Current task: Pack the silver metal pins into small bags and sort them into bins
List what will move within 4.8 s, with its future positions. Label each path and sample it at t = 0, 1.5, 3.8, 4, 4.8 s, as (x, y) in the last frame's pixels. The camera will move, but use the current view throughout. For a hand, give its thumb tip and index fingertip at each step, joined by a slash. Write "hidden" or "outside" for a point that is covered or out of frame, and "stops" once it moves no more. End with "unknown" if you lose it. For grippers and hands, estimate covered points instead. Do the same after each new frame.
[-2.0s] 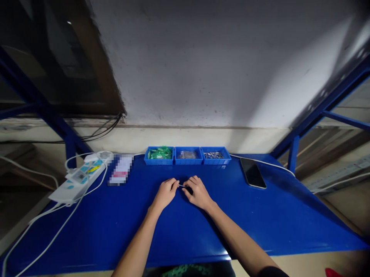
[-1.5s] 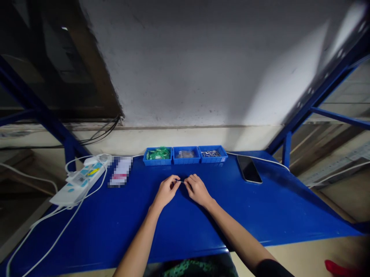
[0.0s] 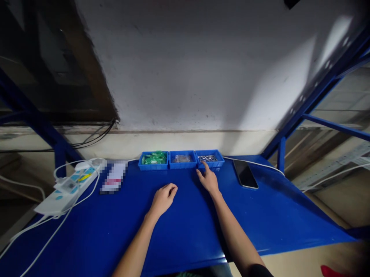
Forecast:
blue plastic bin: (209, 159) (212, 163) (205, 168) (208, 169) (211, 169)
blue plastic bin: (183, 159) (183, 159) (185, 175) stops
bunch of silver metal pins: (208, 158) (212, 164) (204, 170) (206, 170) (210, 171)
bunch of small clear bags: (182, 158) (182, 158) (185, 177) stops
left hand: (175, 188)/(178, 190) (174, 184)/(175, 185) (181, 184)/(186, 173) (183, 185)/(186, 174) (185, 186)/(185, 174)
right hand: (198, 169)/(202, 162) (223, 167)/(222, 164) (216, 170)/(216, 166) (219, 172)/(218, 166) (224, 167)/(229, 166)

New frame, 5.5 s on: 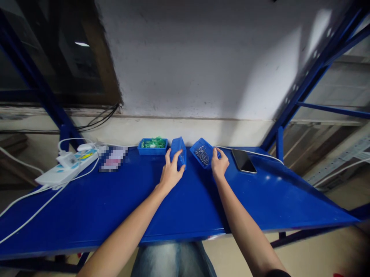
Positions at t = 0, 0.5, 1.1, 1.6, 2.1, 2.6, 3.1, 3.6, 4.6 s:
blue plastic bin: (203, 153) (204, 153) (203, 152) (203, 151) (204, 152) (205, 154) (203, 151) (198, 151) (207, 137)
blue plastic bin: (179, 152) (181, 152) (181, 153) (182, 153) (183, 153) (181, 150) (176, 148) (174, 150) (167, 155)
bunch of silver metal pins: (202, 155) (203, 155) (201, 156) (200, 158) (199, 159) (202, 160) (198, 166) (198, 172) (198, 172)
left hand: (184, 165)/(182, 151) (185, 168)/(185, 152) (184, 168)/(178, 151) (181, 166)/(180, 152) (182, 167)/(184, 153) (178, 163)/(181, 152) (177, 159)/(176, 149) (174, 157)/(172, 148) (159, 155)/(156, 146)
right hand: (216, 149)/(215, 148) (213, 150)/(211, 148) (208, 153)/(210, 149) (206, 154)/(212, 148) (207, 153)/(210, 150) (211, 155)/(213, 151) (207, 158)/(208, 153) (200, 162)/(201, 154) (212, 157)/(210, 149)

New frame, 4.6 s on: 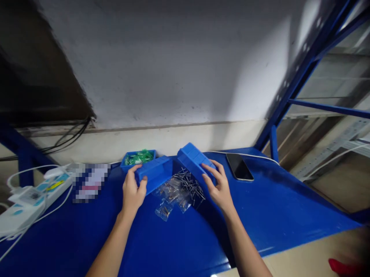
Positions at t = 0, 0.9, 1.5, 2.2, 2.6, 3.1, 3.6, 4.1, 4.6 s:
blue plastic bin: (195, 163) (193, 155) (199, 154) (201, 153) (203, 157) stops
blue plastic bin: (154, 174) (159, 168) (167, 154) (173, 155) (170, 157) (171, 160) (173, 162) stops
blue plastic bin: (138, 161) (138, 161) (138, 161) (138, 161) (137, 160) (137, 169) (137, 176) stops
bunch of small green bags: (139, 158) (139, 158) (139, 158) (139, 158) (139, 158) (139, 158) (139, 158) (141, 175) (140, 175)
left hand: (144, 177)/(140, 166) (146, 160)/(144, 154) (155, 144)/(151, 141) (167, 153)/(166, 149) (138, 171)/(139, 165) (140, 177)/(142, 175) (145, 178)/(145, 163) (135, 182)/(145, 169) unknown
right hand: (205, 175)/(203, 166) (204, 145)/(206, 146) (202, 164)/(202, 157) (181, 167)/(182, 154) (179, 166)/(181, 159) (182, 169)/(182, 162) (180, 170)/(181, 158) (185, 172)/(184, 169) (190, 171)/(188, 172)

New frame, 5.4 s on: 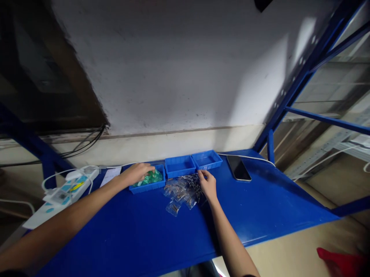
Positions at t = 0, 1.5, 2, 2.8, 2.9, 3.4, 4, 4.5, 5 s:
bunch of small green bags: (149, 177) (188, 195) (185, 198) stops
bunch of small green bags: hidden (149, 179) (154, 178) (155, 176) (155, 176) (142, 168) (163, 207) (160, 209) (160, 209)
left hand: (145, 174)/(153, 174) (190, 206)/(192, 197) (154, 177)/(148, 172) unknown
right hand: (200, 171)/(197, 173) (192, 177)/(188, 178) stops

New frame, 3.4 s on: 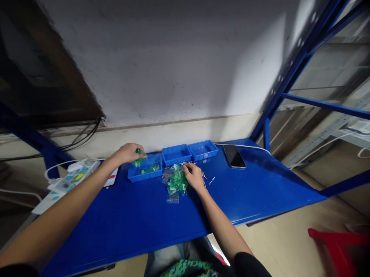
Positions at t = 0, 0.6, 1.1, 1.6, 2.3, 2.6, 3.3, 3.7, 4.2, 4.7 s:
bunch of small green bags: (139, 157) (161, 192) (158, 194) (158, 194) (158, 194) (158, 194) (158, 194) (161, 199) (159, 195) (156, 195)
bunch of small green bags: (150, 168) (150, 168) (150, 168) (153, 167) (149, 169) (147, 169) (171, 178) stops
left hand: (146, 157)/(143, 155) (159, 191)/(157, 183) (149, 166)/(149, 164) (151, 174)/(152, 170) (146, 175)/(147, 171) (146, 176)/(147, 172) (168, 182)/(171, 177) (167, 182)/(169, 177) (155, 190)/(152, 181) (162, 168)/(158, 155)
right hand: (185, 166)/(182, 167) (185, 166)/(182, 167) (185, 167)/(182, 167) (185, 167)/(183, 168) (185, 167)/(183, 167) (185, 167)/(183, 167) (186, 167)/(184, 168) (188, 166)/(185, 167) (204, 172)/(207, 161) (184, 160)/(186, 154)

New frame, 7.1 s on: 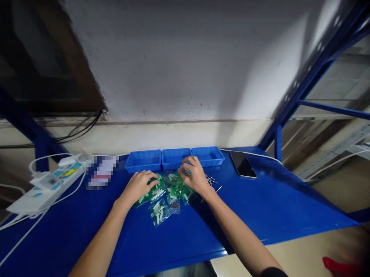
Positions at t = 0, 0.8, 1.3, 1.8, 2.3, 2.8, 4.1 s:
small green bag: (186, 171) (170, 174) (169, 173) (165, 173) (147, 162) stops
small green bag: hidden hidden hidden hidden hidden (170, 179) (171, 172)
left hand: (157, 180)/(158, 178) (163, 178)/(167, 178) (164, 176)/(166, 174) (160, 171)/(164, 171) (150, 167)/(147, 167) (150, 171)/(152, 172) (167, 180)/(171, 176)
right hand: (181, 169)/(180, 172) (174, 174)/(174, 172) (174, 171)/(170, 175) (175, 180)/(163, 174) (190, 174)/(181, 174) (174, 180)/(169, 179) (176, 172)/(172, 173)

